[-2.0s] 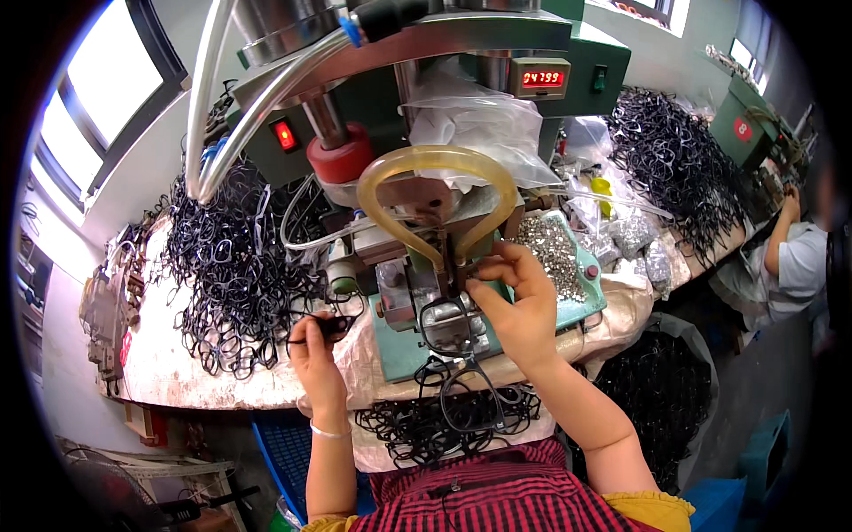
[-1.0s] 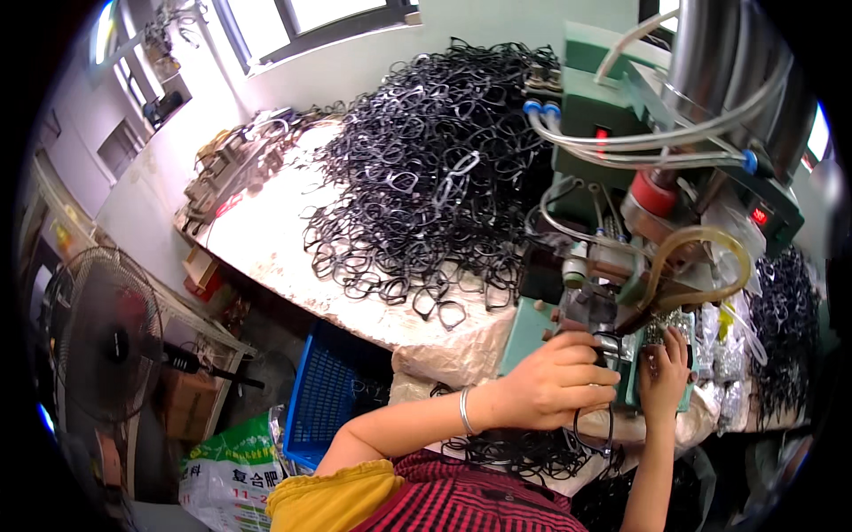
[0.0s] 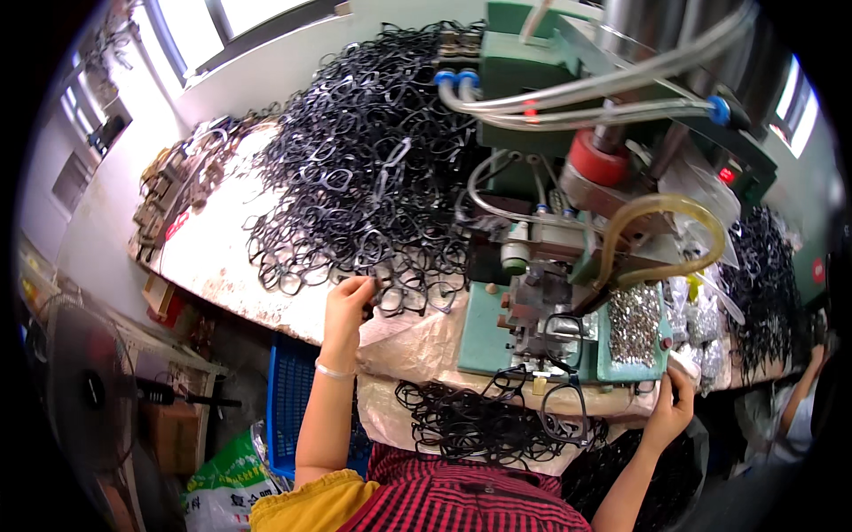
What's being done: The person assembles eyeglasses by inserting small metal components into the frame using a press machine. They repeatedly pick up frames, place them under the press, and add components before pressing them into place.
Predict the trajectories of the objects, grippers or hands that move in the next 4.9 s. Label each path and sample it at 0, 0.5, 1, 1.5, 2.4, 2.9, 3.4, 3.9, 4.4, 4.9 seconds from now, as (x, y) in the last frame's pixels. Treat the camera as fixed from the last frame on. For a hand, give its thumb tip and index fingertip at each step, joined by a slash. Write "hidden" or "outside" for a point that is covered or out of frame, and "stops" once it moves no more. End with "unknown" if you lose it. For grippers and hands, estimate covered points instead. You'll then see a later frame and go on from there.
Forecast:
black eyeglass frame: (373, 293) (412, 301) (529, 364) (537, 368) (446, 399) stops
bunch of black eyeglass frames: (486, 422) (486, 422) (486, 422) (486, 422) (631, 495) hidden hidden hidden hidden hidden
black eyeglass frame: hidden hidden hidden hidden hidden (366, 281) (388, 257) (568, 368) (564, 374) (564, 374)
left hand: (374, 282)/(378, 286) (400, 286)/(405, 281) (544, 372)/(559, 356) (534, 385)/(550, 364) (619, 524)/(642, 511) (362, 288)/(375, 276) (382, 247)/(388, 232) (541, 391)/(592, 383) (436, 374)/(435, 362) (362, 235)/(372, 229)
right hand: (664, 380)/(667, 373) (583, 305)/(610, 275) (600, 324)/(612, 296) (637, 322)/(640, 318) (650, 323)/(647, 314) (585, 306)/(602, 281) (581, 337)/(604, 290) (638, 329)/(642, 327) (671, 338)/(672, 333) (625, 318)/(629, 311)

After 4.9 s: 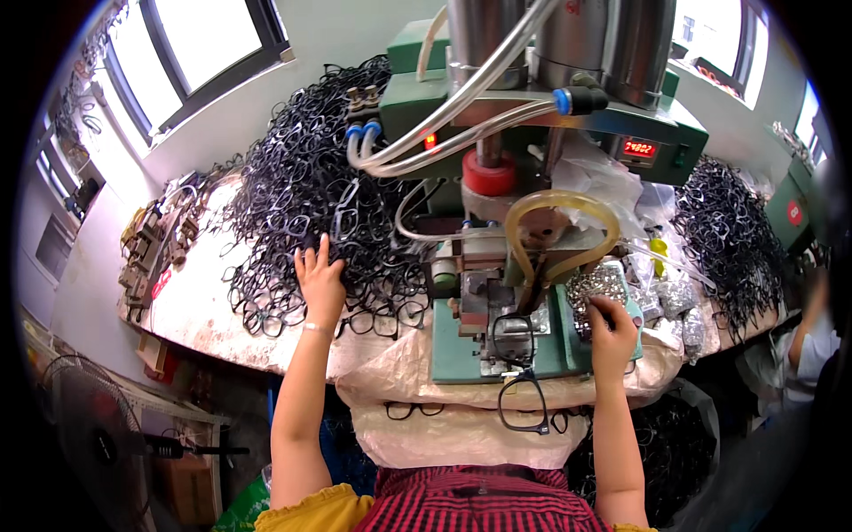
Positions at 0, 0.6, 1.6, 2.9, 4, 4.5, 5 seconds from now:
black eyeglass frame: hidden (389, 301) (514, 376) (511, 375) hidden hidden hidden
black eyeglass frame: hidden hidden hidden (369, 291) (518, 374) stops
left hand: (332, 273)/(340, 266) (374, 282)/(390, 282) (523, 354)/(536, 368) (360, 279)/(369, 275) (508, 385)/(530, 372) (326, 328)/(327, 321) (344, 281)/(344, 287)
right hand: (591, 310)/(595, 303) (539, 306)/(550, 288) (577, 296)/(581, 293) (549, 312)/(557, 294) (580, 316)/(583, 313) (605, 308)/(604, 299) (633, 353)/(635, 344)

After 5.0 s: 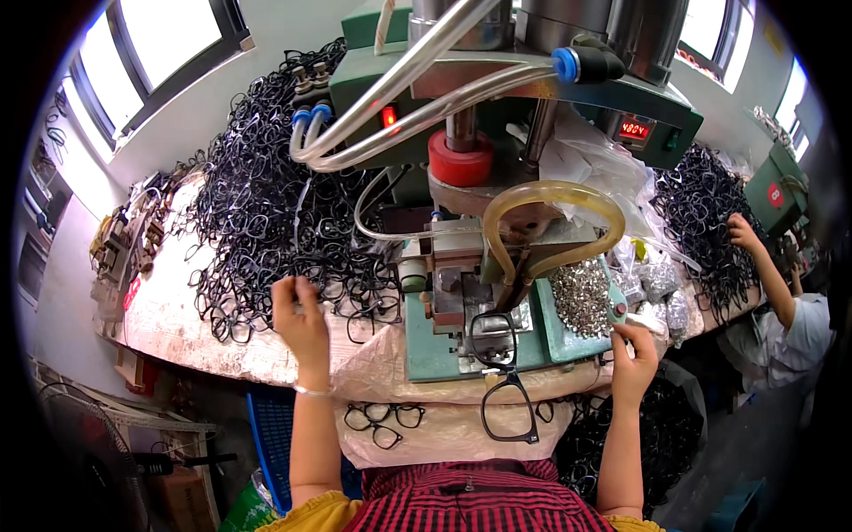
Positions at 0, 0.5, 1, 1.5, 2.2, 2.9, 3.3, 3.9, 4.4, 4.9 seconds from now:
black eyeglass frame: (304, 293) (349, 310) (448, 397) (505, 378) (498, 375) (498, 375) hidden hidden hidden hidden
black eyeglass frame: hidden hidden hidden hidden hidden (354, 318) (360, 280) (498, 367) stops
black eyeglass frame: hidden hidden hidden hidden hidden hidden hidden hidden (201, 289) (230, 277)
left hand: (304, 280)/(305, 286) (343, 312)/(347, 304) (462, 392)/(464, 389) (498, 393)/(518, 374) (286, 298)/(285, 293) (352, 317)/(354, 310) (381, 283)/(389, 276) (505, 393)/(514, 380) (199, 271)/(200, 272) (235, 275)/(224, 267)
right hand: (616, 337)/(617, 329) (516, 295)/(537, 260) (516, 326)/(530, 281) (590, 300)/(593, 296) (574, 295)/(577, 287) (510, 300)/(522, 278) (505, 311)/(532, 262) (596, 305)/(602, 299) (621, 310)/(627, 304) (612, 302)/(613, 291)

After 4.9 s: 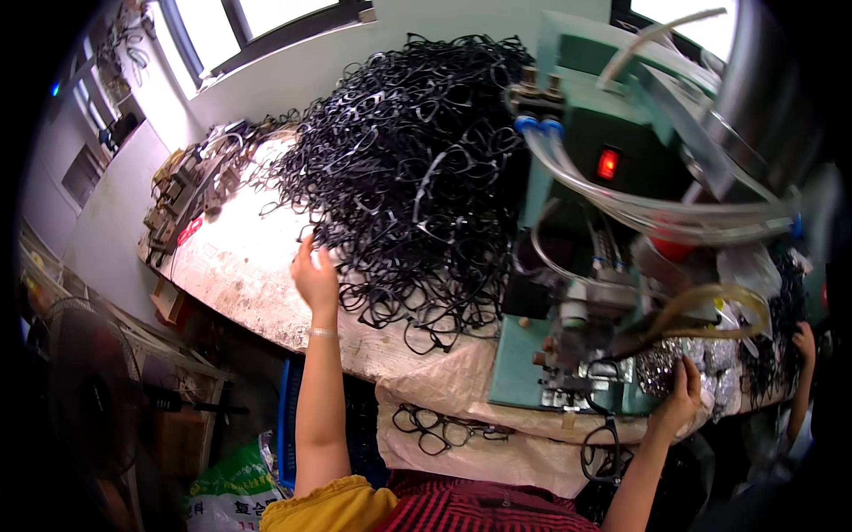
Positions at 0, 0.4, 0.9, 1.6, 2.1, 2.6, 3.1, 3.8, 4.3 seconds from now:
black eyeglass frame: (317, 247) (342, 239) (371, 246) (576, 439) (604, 422) (599, 422) (599, 422) (599, 422) hidden
black eyeglass frame: hidden hidden hidden hidden hidden hidden (417, 312) (419, 343) (417, 287)
left hand: (323, 247)/(312, 235) (356, 235)/(349, 248) (387, 233)/(371, 246) (551, 407)/(569, 401) (588, 425)/(609, 420) (410, 313)/(407, 300) (424, 295)/(432, 292) (479, 336)/(516, 340) (568, 324)/(581, 335)
right hand: (680, 368)/(683, 358) (624, 349)/(635, 332) (616, 372)/(642, 327) (659, 355)/(663, 355) (643, 345)/(649, 338) (673, 342)/(674, 333) (674, 398)/(678, 391) (614, 352)/(634, 321) (619, 364)/(637, 329)

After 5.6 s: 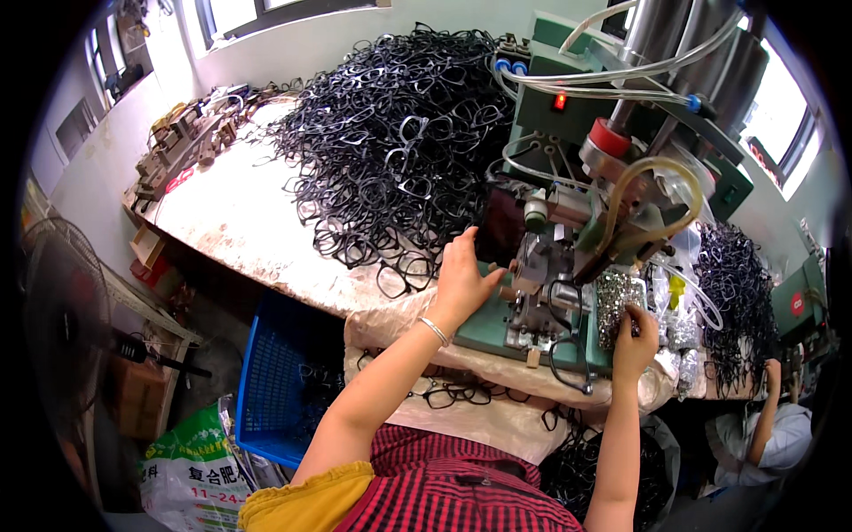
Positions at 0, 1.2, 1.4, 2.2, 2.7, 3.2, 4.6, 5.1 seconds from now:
black eyeglass frame: hidden (535, 199) (535, 208) (520, 195) (541, 248) (563, 335) stops
black eyeglass frame: hidden hidden hidden hidden hidden hidden (411, 267) (486, 242)
left hand: (498, 272)/(474, 227) (558, 223)/(546, 206) (559, 221)/(550, 195) (523, 202)/(520, 189) (540, 268)/(545, 263) (559, 353)/(575, 338) (420, 243)/(442, 231) (465, 233)/(477, 224)
right hand: (629, 316)/(631, 310) (579, 284)/(604, 259) (579, 282)/(602, 257) (568, 281)/(582, 272) (583, 299)/(601, 259) (617, 323)/(622, 322) (613, 331)/(617, 324) (580, 285)/(601, 262)

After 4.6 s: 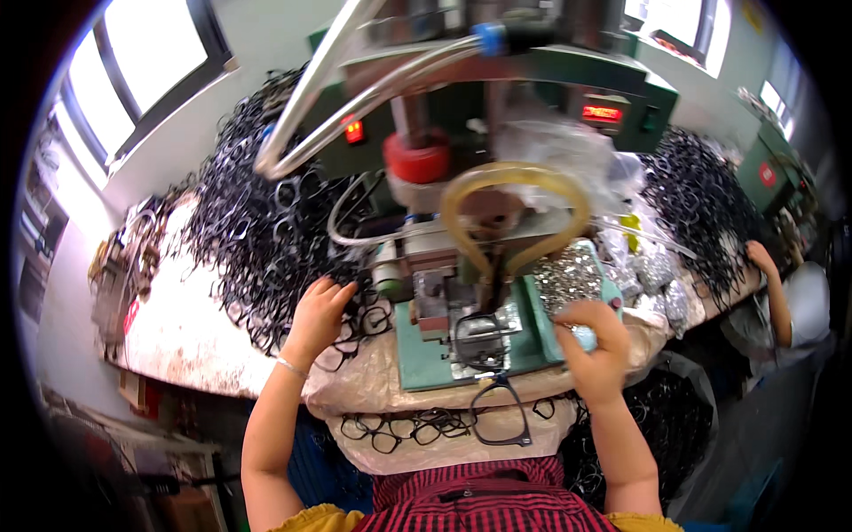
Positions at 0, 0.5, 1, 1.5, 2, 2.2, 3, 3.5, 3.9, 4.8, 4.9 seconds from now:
black eyeglass frame: (338, 335) (341, 339) (496, 378) (494, 380) (490, 379) (490, 379) (490, 379) hidden hidden hidden hidden
black eyeglass frame: hidden hidden hidden hidden hidden hidden (306, 313) (470, 386) (510, 369) (501, 379) (501, 379)
left hand: (339, 305)/(354, 285) (319, 337)/(334, 315) (493, 393)/(510, 376) (488, 385)/(511, 367) (394, 300)/(382, 289) (348, 294)/(332, 285) (311, 295)/(311, 296) (465, 396)/(483, 380) (487, 399)/(510, 371) (314, 309)/(314, 309) (305, 307)/(310, 310)
right hand: (563, 328)/(564, 321) (499, 305)/(517, 264) (565, 308)/(572, 292) (593, 293)/(591, 286) (571, 292)/(572, 283) (603, 313)/(605, 306) (501, 304)/(520, 275) (548, 307)/(553, 285) (580, 300)/(582, 295) (620, 335)/(623, 329) (607, 340)/(609, 332)

